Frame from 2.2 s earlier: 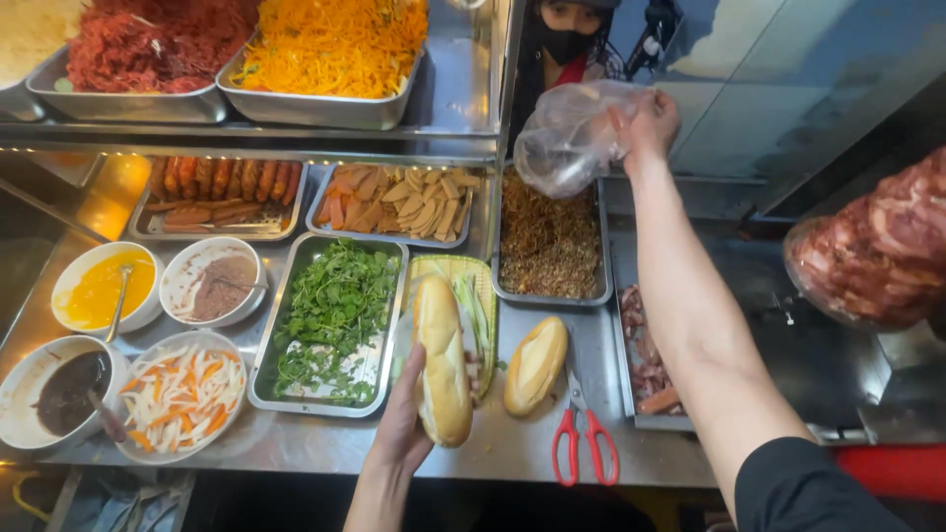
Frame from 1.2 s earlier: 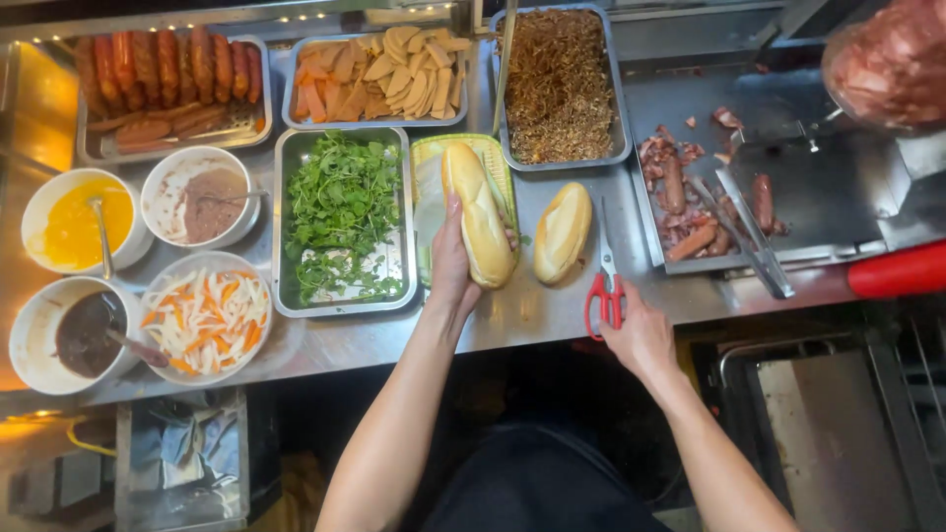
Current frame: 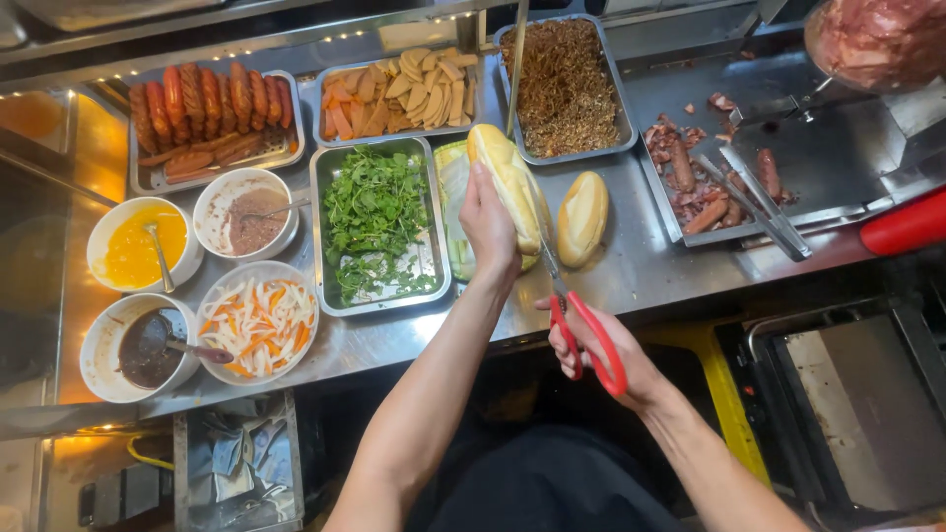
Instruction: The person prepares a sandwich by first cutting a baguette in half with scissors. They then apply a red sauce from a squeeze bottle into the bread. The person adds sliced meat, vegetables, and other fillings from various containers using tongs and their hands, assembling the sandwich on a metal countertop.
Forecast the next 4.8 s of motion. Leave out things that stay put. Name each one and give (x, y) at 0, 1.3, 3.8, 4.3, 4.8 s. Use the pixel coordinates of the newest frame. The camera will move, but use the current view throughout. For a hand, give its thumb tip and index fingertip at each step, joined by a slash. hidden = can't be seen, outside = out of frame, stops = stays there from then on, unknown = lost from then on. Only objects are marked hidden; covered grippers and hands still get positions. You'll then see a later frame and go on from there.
baguette roll: (510, 189) (589, 224) (688, 215) (674, 210) (672, 207)
red-handled scissors: (571, 307) (712, 242) stops
red squeeze bottle: (905, 226) (905, 226) (916, 162) (884, 142) (897, 171)
red nozzle cap: hidden hidden (740, 202) (725, 167) (727, 185)
left hand: (486, 159)/(483, 161) (607, 238)/(574, 197) (711, 271)/(670, 191) (703, 269)/(650, 185) (704, 264)/(647, 181)
right hand: (562, 303)/(549, 321) (638, 253)/(656, 211) (908, 196)/outside (812, 169)/(888, 128) (876, 212)/outside

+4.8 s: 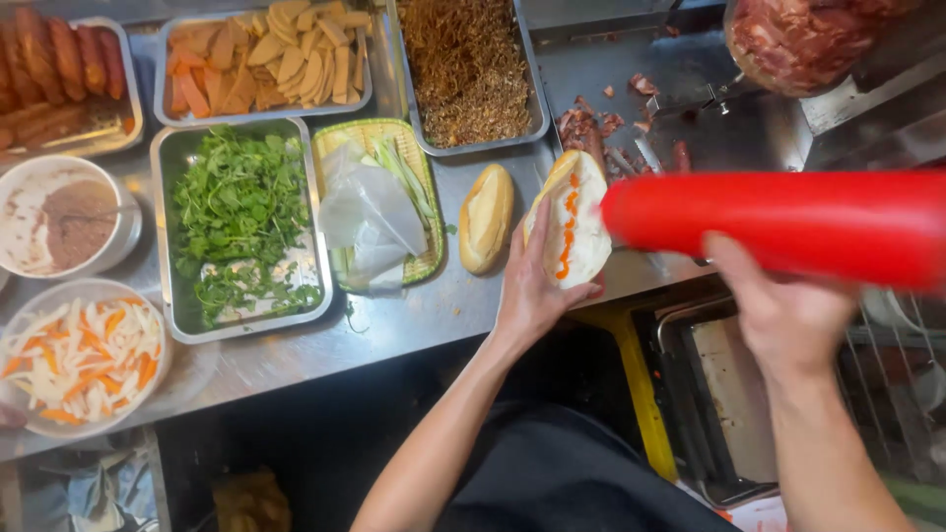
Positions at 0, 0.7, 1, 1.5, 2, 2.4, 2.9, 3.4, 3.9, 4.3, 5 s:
baguette roll: (571, 219) (559, 222) (531, 191) (531, 191) (531, 191) (531, 191) (531, 191) (531, 191) (531, 191) hidden hidden
red squeeze bottle: (783, 225) (766, 213) (727, 229) (666, 223) (567, 286) (579, 277) (625, 256) (630, 251) (526, 249) (407, 375) hidden
red nozzle cap: (618, 211) (662, 204) (728, 217) (711, 204) (613, 284) (669, 260) (720, 236) (778, 218) (746, 239) hidden hidden
left hand: (597, 289)/(540, 193) (593, 276)/(534, 199) (639, 271)/(608, 169) (677, 273)/(654, 196) (594, 326)/(590, 261) (629, 306)/(625, 246) (671, 284)/(657, 230) (637, 289)/(637, 227) (558, 287)/(496, 208) (292, 475)/(272, 441) (463, 427)/(462, 430)
right hand: (763, 257)/(837, 232) (790, 202)/(757, 196) (765, 218)/(704, 228) (627, 224)/(662, 172) (629, 311)/(605, 262) (658, 288)/(657, 245) (718, 264)/(709, 215) (773, 259)/(765, 203) (731, 249)/(759, 247) (397, 426)/(394, 417) (305, 308)/(308, 294)

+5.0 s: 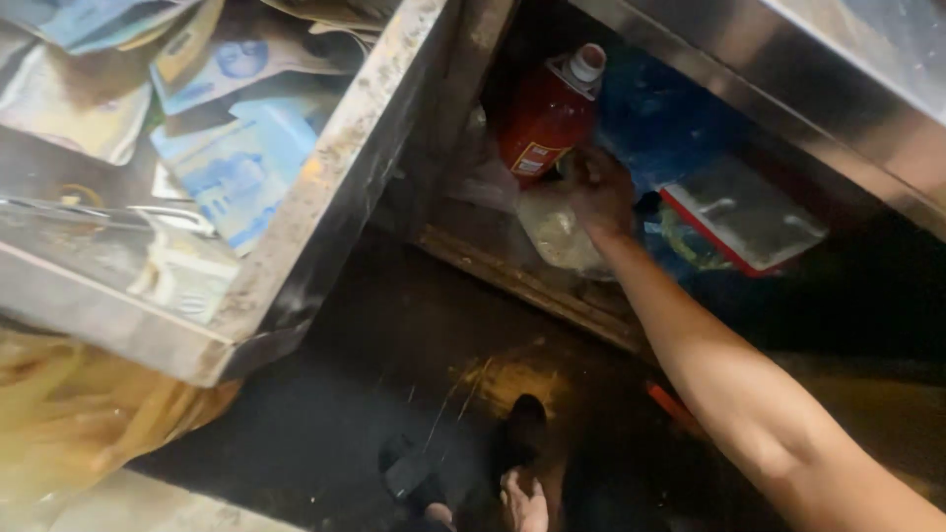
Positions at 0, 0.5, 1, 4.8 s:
large plastic jug of chili sauce: (550, 118) (532, 137) (530, 271) hidden
left hand: (532, 474)/(521, 474) (538, 477)/(529, 483) (548, 500)/(550, 511) unknown
right hand: (570, 161)/(578, 149) (543, 130)/(538, 120) (605, 254)/(601, 251) unknown

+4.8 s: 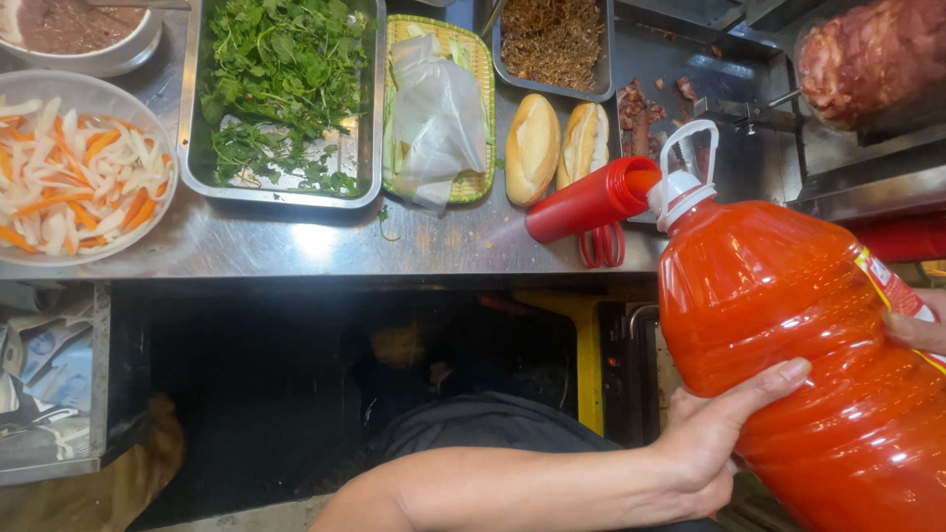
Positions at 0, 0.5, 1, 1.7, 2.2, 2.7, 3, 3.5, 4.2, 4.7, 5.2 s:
red nozzle cap: hidden hidden hidden hidden hidden hidden hidden hidden (822, 351) (783, 264) outside
large plastic jug of chili sauce: (820, 362) (820, 357) (815, 360) (721, 330) outside (368, 521) (262, 389) (258, 247) hidden hidden hidden
left hand: (799, 372)/(780, 341) (798, 369)/(776, 335) (788, 375)/(765, 337) (790, 408)/(691, 309) outside outside/(284, 501) (286, 511)/(266, 484) (259, 495)/(251, 472) (434, 411)/(443, 386) (657, 258)/(604, 167) (637, 235)/(618, 168)

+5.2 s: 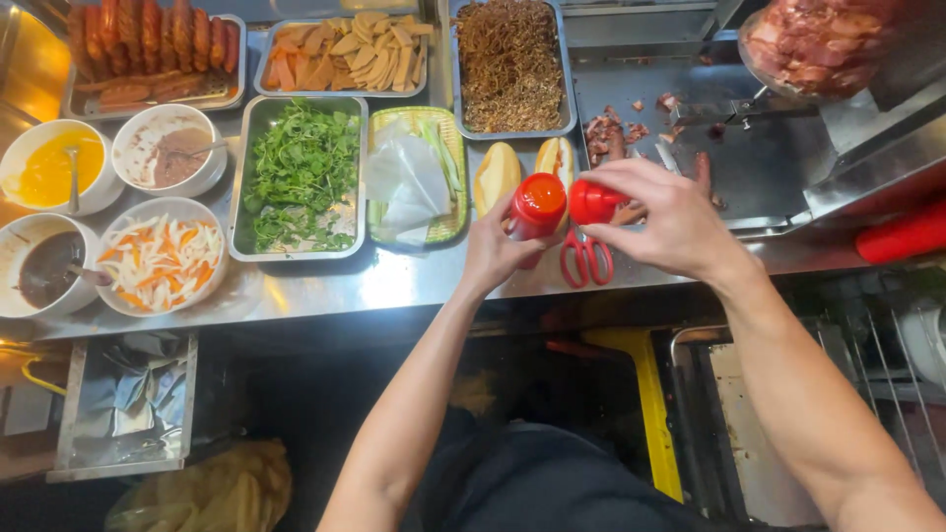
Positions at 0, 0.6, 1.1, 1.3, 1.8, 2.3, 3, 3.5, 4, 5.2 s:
baguette roll: (497, 177) (497, 177) (497, 177) (497, 177) (497, 177) (498, 184) (431, 174) (390, 243) (387, 256) (409, 252)
red squeeze bottle: (537, 211) (539, 220) (544, 217) (545, 217) (548, 214) (539, 218) (552, 220) (552, 220) (552, 220) (550, 229)
red nozzle cap: (594, 202) (469, 191) (478, 187) (489, 187) (521, 186) (545, 188) (558, 196) (558, 196) (558, 196) (556, 204)
left hand: (558, 243)/(531, 187) (547, 251)/(527, 194) (549, 250)/(528, 192) (552, 250)/(529, 192) (555, 244)/(532, 187) (500, 180)/(485, 164) (448, 217)/(403, 158) (375, 295)/(348, 240) (331, 282)/(342, 232) (421, 301)/(373, 238)
right hand: (586, 232)/(584, 182) (493, 209)/(545, 182) (493, 212)/(534, 186) (495, 219)/(537, 181) (509, 222)/(551, 182) (504, 243)/(550, 168) (500, 227)/(516, 146) (385, 274)/(377, 172) (398, 275)/(378, 218) (572, 235)/(517, 251)

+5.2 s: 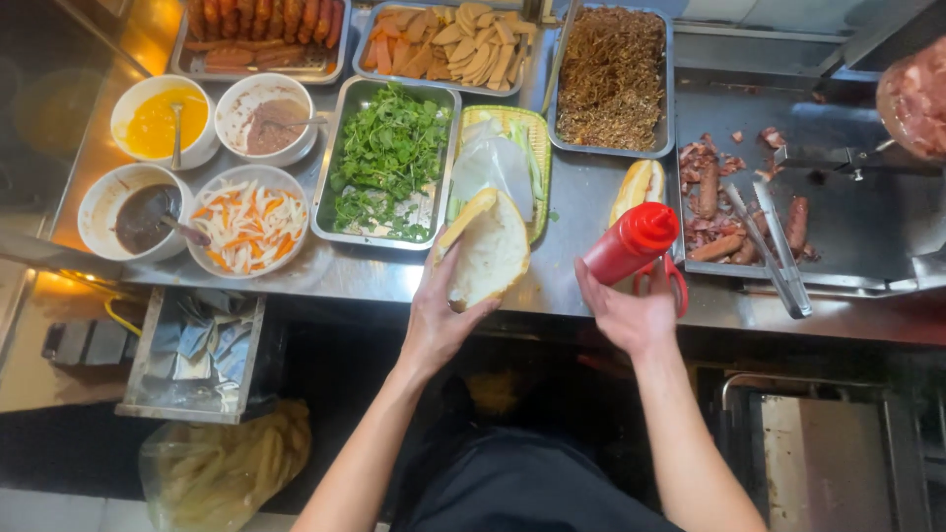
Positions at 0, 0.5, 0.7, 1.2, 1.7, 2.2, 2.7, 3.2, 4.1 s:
baguette roll: (486, 250) (453, 234) (448, 231) (453, 252) (535, 258) (689, 212) (545, 216) (577, 223) (363, 137)
red squeeze bottle: (627, 248) (674, 220) (618, 219) (635, 221) (759, 229) outside outside hidden hidden
red nozzle cap: (650, 228) (523, 256) (455, 235) (475, 249) (614, 222) outside hidden hidden hidden
metal tongs: (770, 248) (770, 248) (770, 248) (770, 248) (770, 248) (770, 248) (770, 248) (683, 190) outside
left hand: (502, 304)/(463, 233) (488, 291)/(442, 216) (496, 293)/(444, 214) (514, 307)/(449, 229) (573, 328)/(517, 239) (633, 251)/(605, 194) (523, 265)/(468, 216) (592, 257)/(574, 205) (241, 198)/(259, 181)
right hand: (653, 259)/(589, 265) (669, 227)/(668, 192) (577, 246)/(622, 202) (584, 238)/(633, 195) (767, 221)/(760, 208) outside/(909, 304) (826, 280)/(829, 277) (689, 226)/(704, 212) outside

